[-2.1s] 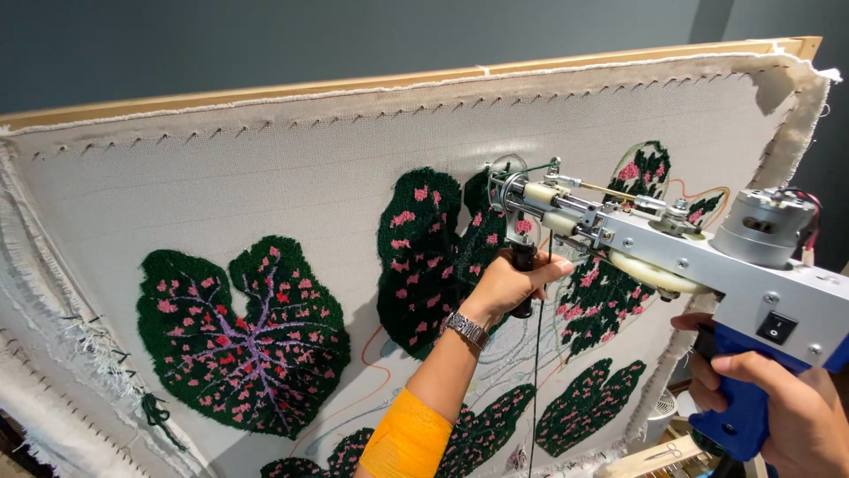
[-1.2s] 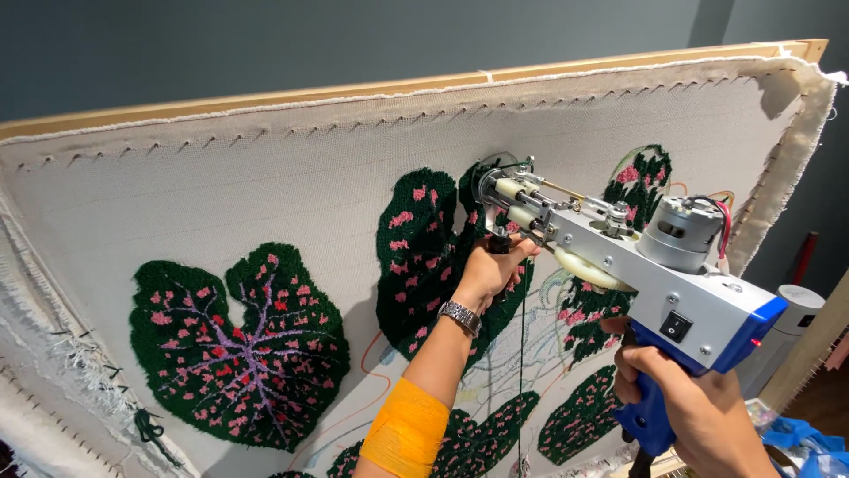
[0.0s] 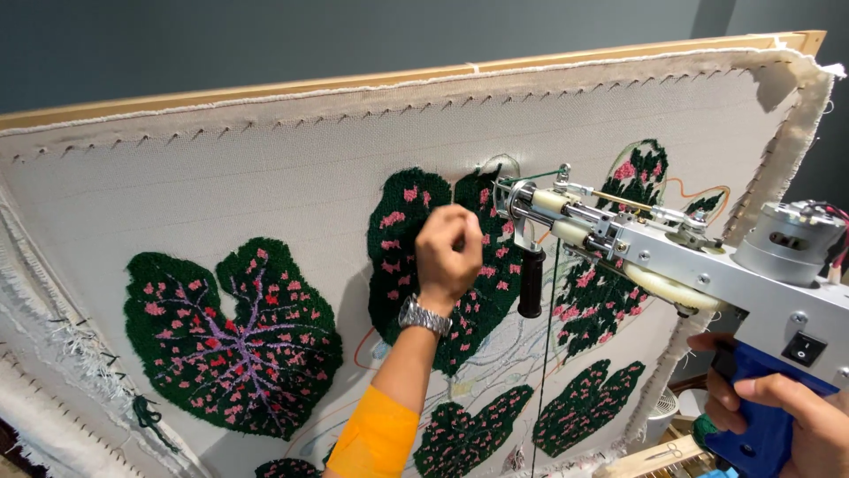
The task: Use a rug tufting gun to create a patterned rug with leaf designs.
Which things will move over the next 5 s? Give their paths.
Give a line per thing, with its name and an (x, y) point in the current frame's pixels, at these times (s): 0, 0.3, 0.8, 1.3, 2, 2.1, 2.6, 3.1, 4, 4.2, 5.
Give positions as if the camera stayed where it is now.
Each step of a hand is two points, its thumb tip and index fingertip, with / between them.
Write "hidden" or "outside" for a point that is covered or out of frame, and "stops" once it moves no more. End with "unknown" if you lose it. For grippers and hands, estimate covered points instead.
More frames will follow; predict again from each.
white and blue rug tufting gun: (703, 272) (685, 267) (689, 270) (678, 264) (624, 269) (624, 266) (628, 256) (660, 254) (688, 270) (686, 266) (680, 263)
left hand: (472, 215)/(471, 225) (528, 251)/(522, 239) (555, 257)/(553, 261) (547, 254)/(544, 268) (519, 234)/(517, 242) (518, 234)/(516, 239) (520, 221)/(516, 226) (540, 239)/(537, 228) (556, 275)/(547, 283) (554, 271)/(545, 279) (555, 264)/(553, 265)
right hand: (748, 394)/(703, 349) (727, 373)/(686, 337) (730, 382)/(690, 341) (715, 366)/(680, 328) (621, 343)/(617, 323) (617, 338)/(613, 323) (617, 332)/(611, 313) (673, 355)/(648, 324) (727, 382)/(689, 342) (721, 378)/(683, 338) (712, 366)/(684, 324)

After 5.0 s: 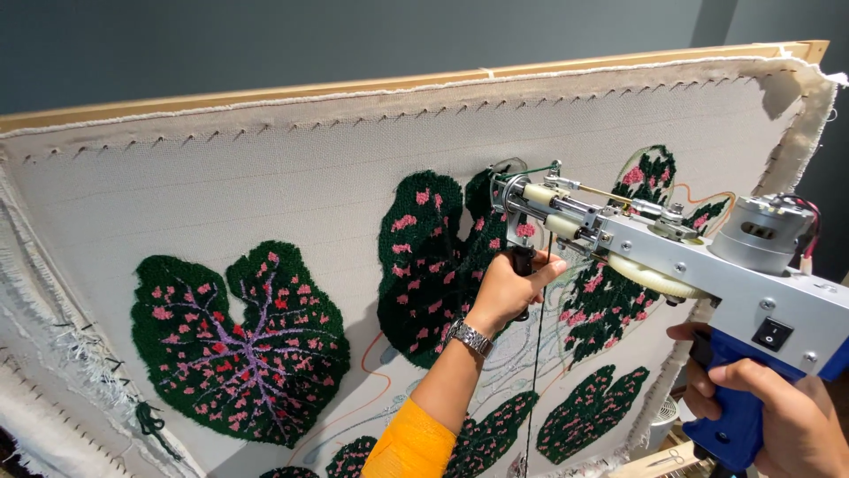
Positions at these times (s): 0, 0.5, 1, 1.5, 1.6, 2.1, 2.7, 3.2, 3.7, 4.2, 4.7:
white and blue rug tufting gun: (687, 267) (644, 262) (625, 258) (641, 249) (646, 248) (703, 254) (748, 266) (705, 261) (686, 249) (608, 272) (627, 261)
left hand: (562, 267)/(559, 268) (540, 238)/(540, 248) (525, 229)/(522, 233) (528, 216)/(527, 215) (529, 216)/(529, 213) (568, 242)/(569, 244) (584, 238)/(594, 245) (566, 251)/(580, 254) (561, 251)/(569, 255) (522, 228)/(527, 240) (520, 224)/(515, 228)
right hand: (720, 369)/(691, 327) (649, 345)/(633, 318) (619, 330)/(610, 318) (632, 324)/(622, 307) (636, 324)/(622, 310) (735, 370)/(695, 329) (776, 394)/(727, 338) (741, 373)/(695, 332) (716, 352)/(682, 318) (621, 338)/(613, 308) (614, 340)/(604, 326)

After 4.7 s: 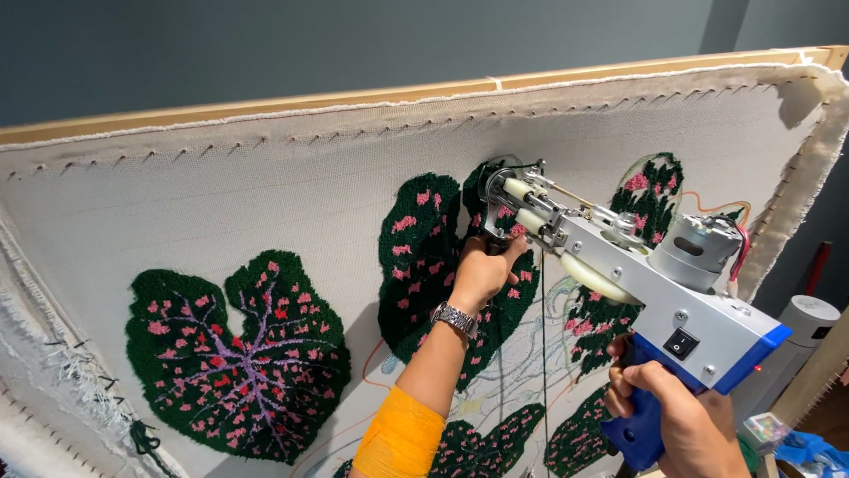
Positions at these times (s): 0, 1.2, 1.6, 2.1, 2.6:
white and blue rug tufting gun: (643, 283) (739, 277) (769, 296) (723, 280) (690, 266)
left hand: (526, 241)/(521, 243) (587, 259)/(594, 257) (602, 273)/(602, 275) (587, 278)/(585, 278) (569, 250)/(563, 260)
right hand: (631, 371)/(619, 353) (772, 402)/(722, 351) (800, 424)/(744, 374) (765, 398)/(717, 355) (710, 368)/(681, 338)

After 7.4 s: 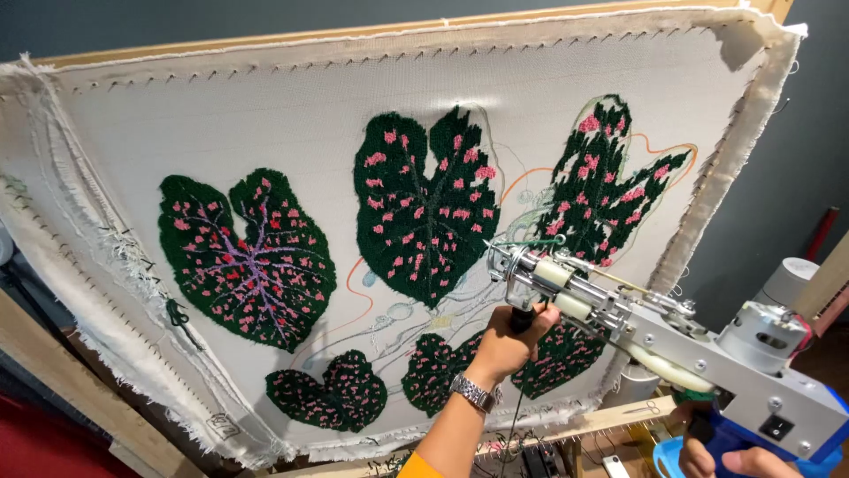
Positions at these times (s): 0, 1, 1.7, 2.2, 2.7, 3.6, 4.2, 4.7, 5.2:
white and blue rug tufting gun: (696, 361) (662, 251) (630, 202) (591, 201) (565, 215) (620, 222) (599, 212) (562, 204) (563, 198)
left hand: (556, 315)/(558, 321) (525, 235)/(527, 233) (510, 194)/(511, 198) (499, 184)/(506, 190) (494, 181)/(496, 190) (509, 194)/(510, 194) (503, 190)/(504, 192) (495, 178)/(498, 191) (495, 167)/(491, 183)
right hand: (817, 438)/(732, 426) (694, 359)/(665, 327) (650, 292)/(634, 271) (593, 274)/(584, 247) (551, 272)/(554, 257) (636, 310)/(617, 278) (600, 288)/(588, 265) (547, 261)/(547, 243) (553, 253)/(561, 222)

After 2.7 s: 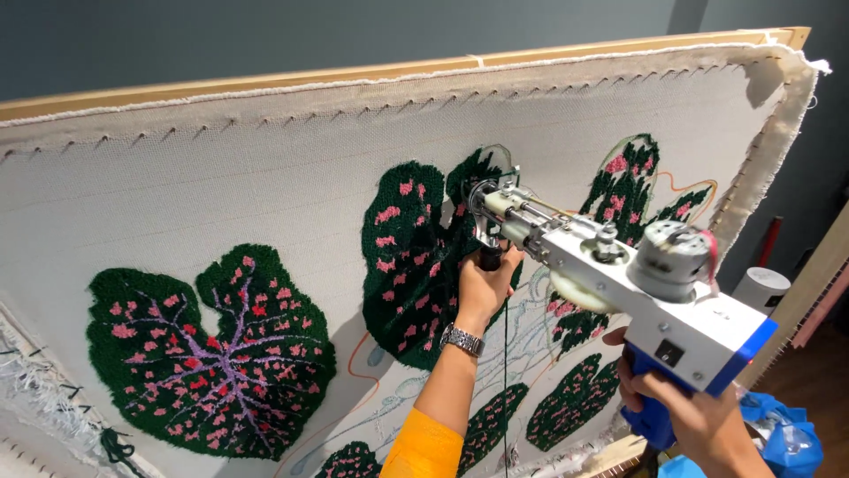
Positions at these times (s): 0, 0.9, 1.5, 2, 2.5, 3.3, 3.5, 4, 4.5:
white and blue rug tufting gun: (621, 292) (689, 299) (658, 286) (614, 279) (614, 272) (617, 272) (635, 276) (726, 281) (751, 276)
left hand: (518, 248)/(516, 256) (547, 268)/(541, 265) (531, 258)/(528, 258) (516, 243)/(518, 256) (515, 230)/(510, 249) (515, 222)/(511, 227) (523, 230)/(517, 226) (565, 263)/(568, 264) (577, 266)/(575, 262)
right hand: (629, 374)/(620, 347) (728, 406)/(681, 357) (685, 385)/(648, 346) (626, 361)/(610, 331) (626, 348)/(619, 302) (620, 356)/(619, 318) (649, 359)/(636, 308) (767, 401)/(714, 352) (795, 402)/(729, 348)

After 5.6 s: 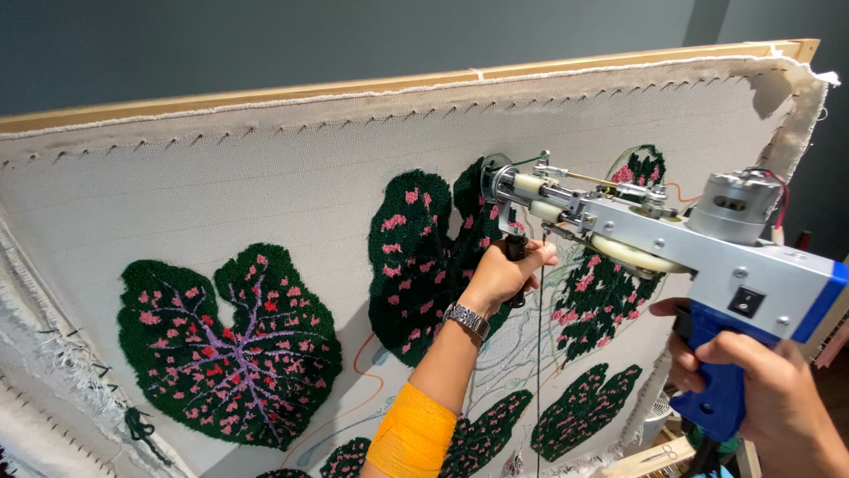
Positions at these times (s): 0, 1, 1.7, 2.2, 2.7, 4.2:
white and blue rug tufting gun: (674, 246) (636, 245) (721, 263) (691, 265) (648, 251) (707, 283)
left hand: (553, 249)/(552, 256) (524, 211)/(528, 213) (570, 249)/(575, 252) (561, 265)/(562, 271) (545, 235)/(547, 242) (574, 256)/(580, 263)
right hand: (707, 349)/(665, 314) (648, 321)/(634, 292) (764, 389)/(715, 339) (737, 381)/(690, 334) (674, 343)/(649, 303) (742, 409)/(694, 352)

